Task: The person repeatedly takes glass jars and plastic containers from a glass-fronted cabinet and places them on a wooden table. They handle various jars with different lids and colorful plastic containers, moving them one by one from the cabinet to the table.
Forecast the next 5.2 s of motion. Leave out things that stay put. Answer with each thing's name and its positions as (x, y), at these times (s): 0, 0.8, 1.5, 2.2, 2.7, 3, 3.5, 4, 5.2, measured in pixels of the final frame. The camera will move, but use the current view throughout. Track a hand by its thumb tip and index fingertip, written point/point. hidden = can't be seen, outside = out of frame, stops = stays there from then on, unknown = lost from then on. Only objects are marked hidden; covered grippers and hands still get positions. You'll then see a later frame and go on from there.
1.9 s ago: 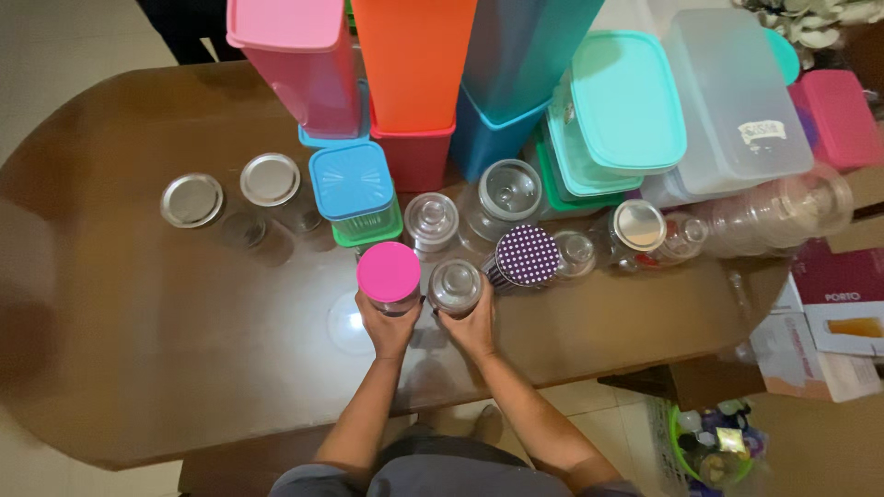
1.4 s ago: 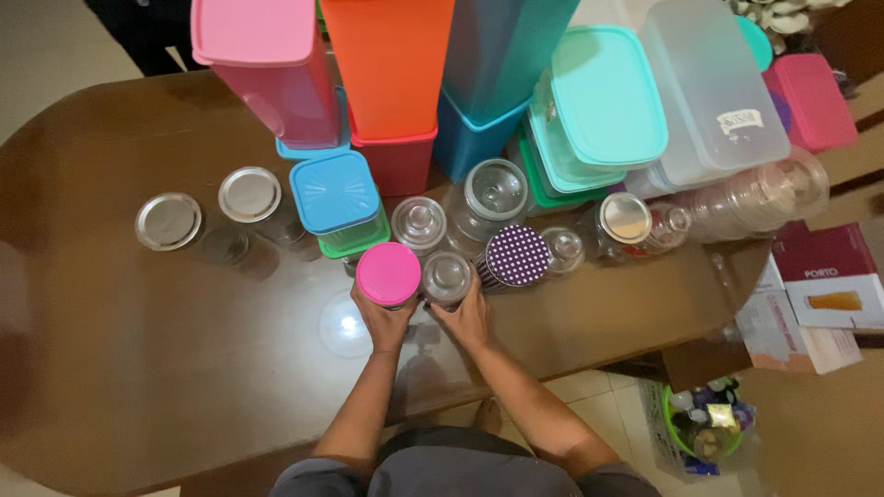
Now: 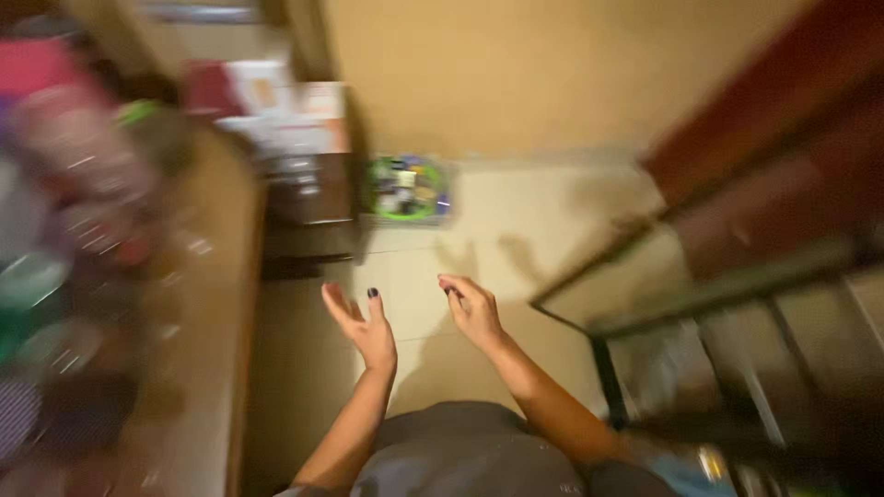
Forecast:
left hand: (373, 295)/(327, 284) outside outside outside outside outside outside outside outside
right hand: (451, 290)/(443, 278) outside outside outside outside outside outside unknown

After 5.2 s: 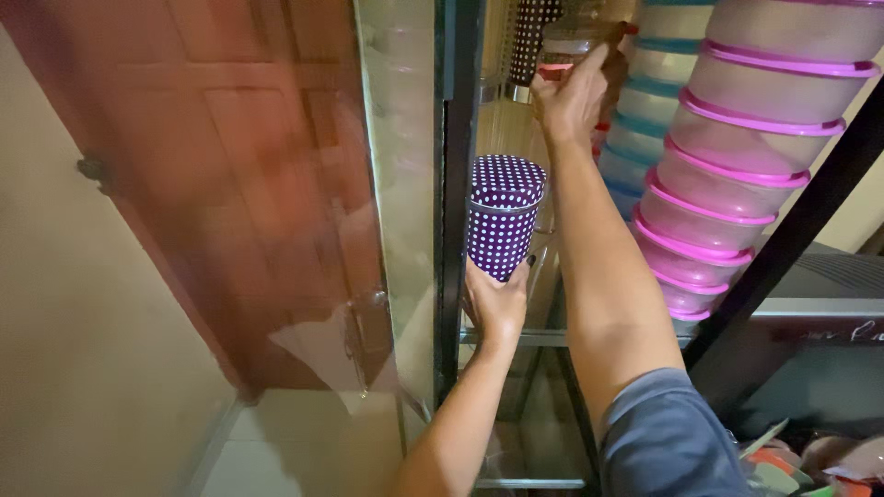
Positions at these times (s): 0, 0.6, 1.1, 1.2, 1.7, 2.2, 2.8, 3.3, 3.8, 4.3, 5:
purple polka-dot canister: (503, 217) (508, 220) (513, 227) (514, 232) (509, 269) outside hidden hidden hidden hidden hidden
glass jar with strawberry print: (573, 48) (587, 59) (667, 191) (705, 228) (766, 408) outside hidden hidden hidden hidden hidden
left hand: (523, 262)/(469, 240) (533, 267)/(474, 245) (537, 273)/(469, 243) (542, 279)/(470, 248) (540, 322)/(461, 271) outside unknown
right hand: (540, 71)/(586, 48) (553, 79)/(652, 19) (601, 223)/(733, 133) (616, 264)/(767, 170) (694, 429)/(803, 342) outside/(559, 457) unknown

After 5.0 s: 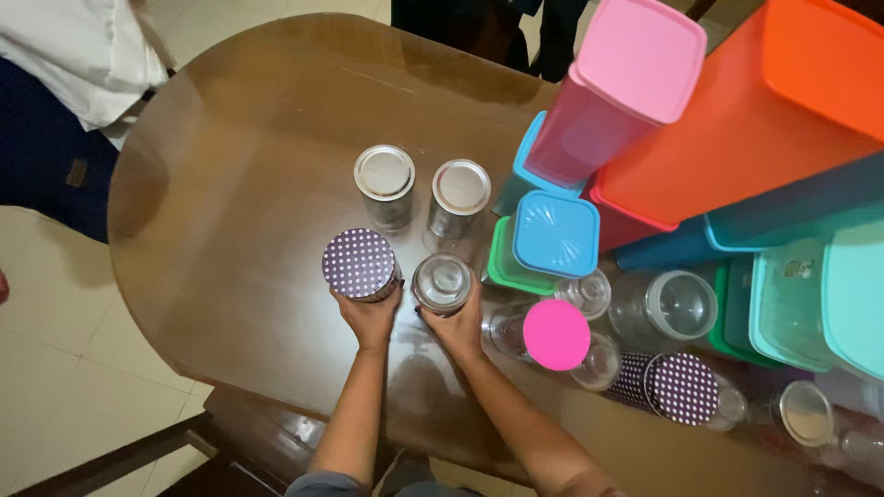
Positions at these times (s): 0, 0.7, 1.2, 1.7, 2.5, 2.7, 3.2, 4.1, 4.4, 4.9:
glass jar with strawberry print: (442, 284) (450, 253) stops
left hand: (402, 283)/(345, 270) (405, 288)/(333, 271) (435, 308)/(369, 281) outside unknown
right hand: (419, 304)/(464, 264) (421, 314)/(481, 273) (467, 393)/(468, 352) outside outside unknown

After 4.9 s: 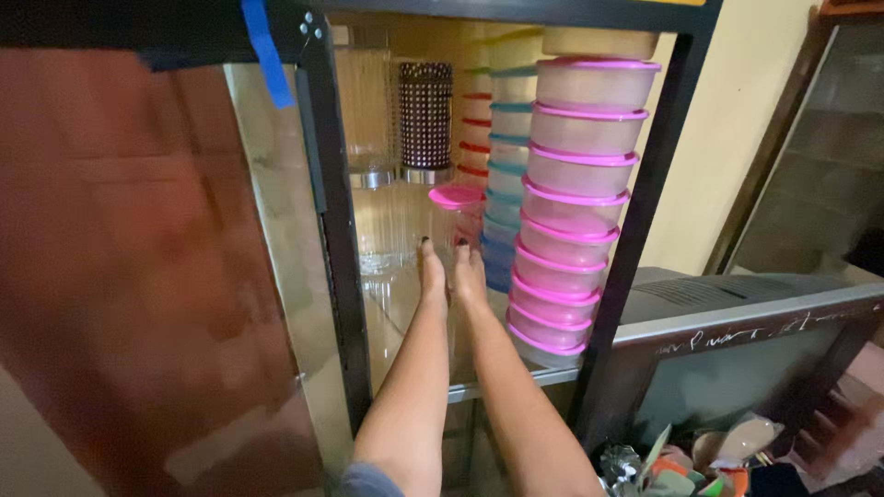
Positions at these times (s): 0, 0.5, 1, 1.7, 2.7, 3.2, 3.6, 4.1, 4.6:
clear jar with pink lid: (454, 232) (429, 254) (430, 256) (603, 331) hidden hidden hidden hidden hidden
left hand: (425, 237)/(432, 237) (399, 250)/(395, 260) (393, 266)/(402, 271) (515, 421)/(518, 365) unknown
right hand: (465, 243)/(467, 246) (447, 253)/(455, 254) (414, 284)/(448, 241) (543, 433)/(598, 355) unknown

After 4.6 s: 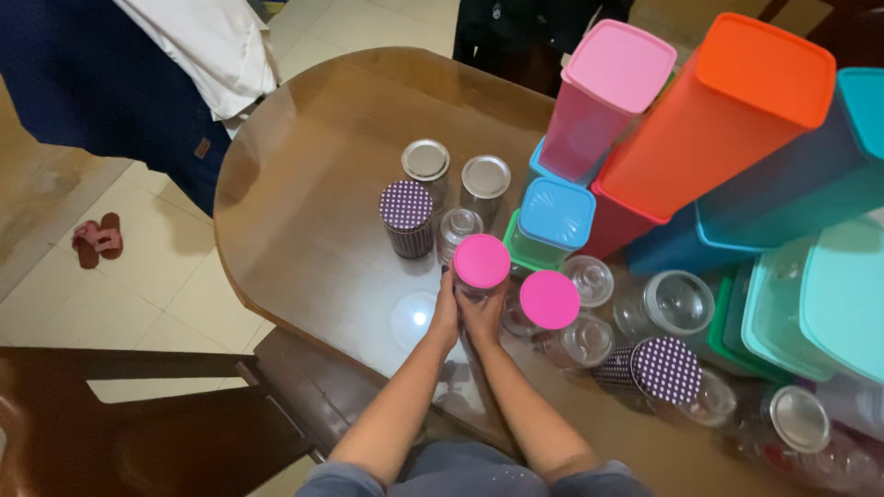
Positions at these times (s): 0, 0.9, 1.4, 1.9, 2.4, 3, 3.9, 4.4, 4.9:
clear jar with pink lid: (479, 271) (466, 242) (423, 416) stops
left hand: (445, 267)/(465, 262) (412, 296)/(406, 279) outside unknown
right hand: (455, 289)/(499, 262) (438, 295)/(470, 274) (315, 423)/(305, 400) outside unknown

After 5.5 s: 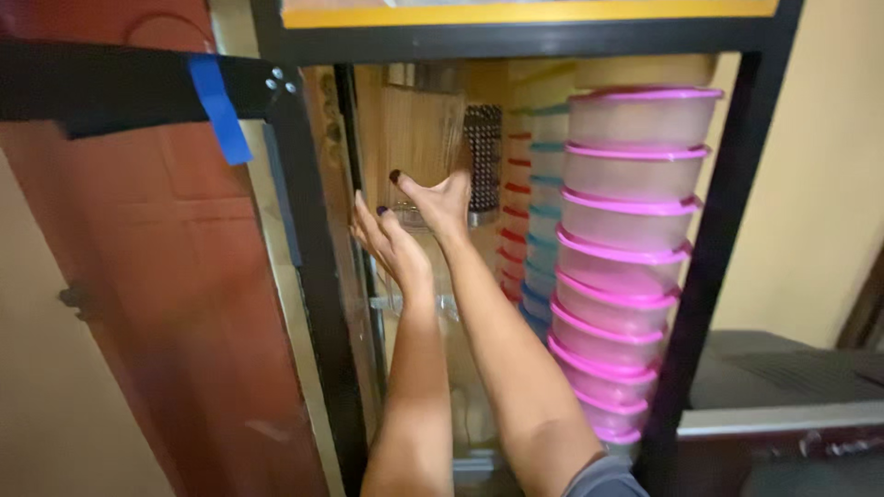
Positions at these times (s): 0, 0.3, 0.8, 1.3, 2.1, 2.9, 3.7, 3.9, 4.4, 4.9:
tall ribbed glass jar with steel lid: (421, 142) (437, 197) (596, 219) (810, 419) hidden hidden hidden hidden hidden hidden
left hand: (382, 210)/(356, 190) (377, 232)/(397, 216) (446, 275)/(448, 248) outside/(683, 400) unknown
right hand: (400, 176)/(427, 164) (411, 220)/(479, 161) (496, 294)/(563, 191) outside/(868, 413) unknown

